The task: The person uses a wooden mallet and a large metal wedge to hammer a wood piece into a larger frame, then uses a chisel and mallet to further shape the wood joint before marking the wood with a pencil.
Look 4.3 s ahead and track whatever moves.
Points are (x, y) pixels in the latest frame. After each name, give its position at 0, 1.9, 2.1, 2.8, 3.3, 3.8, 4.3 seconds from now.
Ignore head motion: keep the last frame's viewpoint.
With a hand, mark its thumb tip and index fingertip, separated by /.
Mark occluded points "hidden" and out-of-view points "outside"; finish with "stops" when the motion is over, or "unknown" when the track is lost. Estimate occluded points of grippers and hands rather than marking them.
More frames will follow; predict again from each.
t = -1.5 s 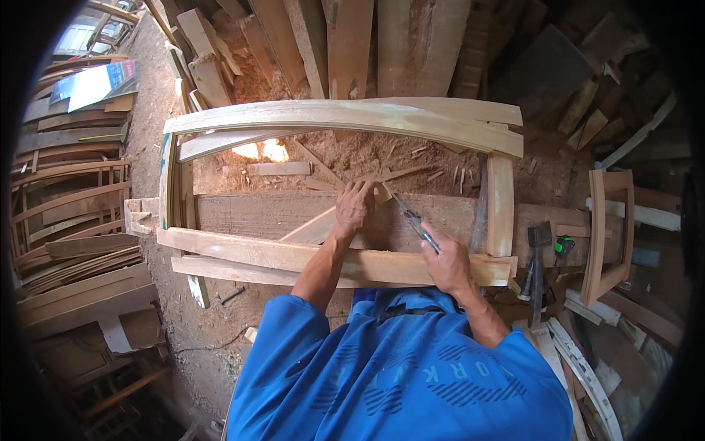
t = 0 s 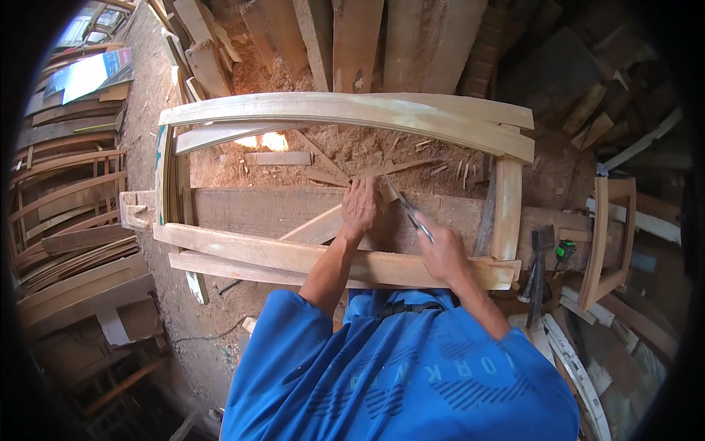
narrow hand saw with dark handle: (409, 209) (392, 185) (412, 213) (406, 201) (418, 214) (429, 224) (427, 219)
right hand: (423, 233)/(419, 214) (403, 196)/(397, 183) (428, 233)/(422, 217) (417, 217)/(412, 200) (432, 232)/(425, 215) (441, 240)/(435, 224) (440, 236)/(431, 219)

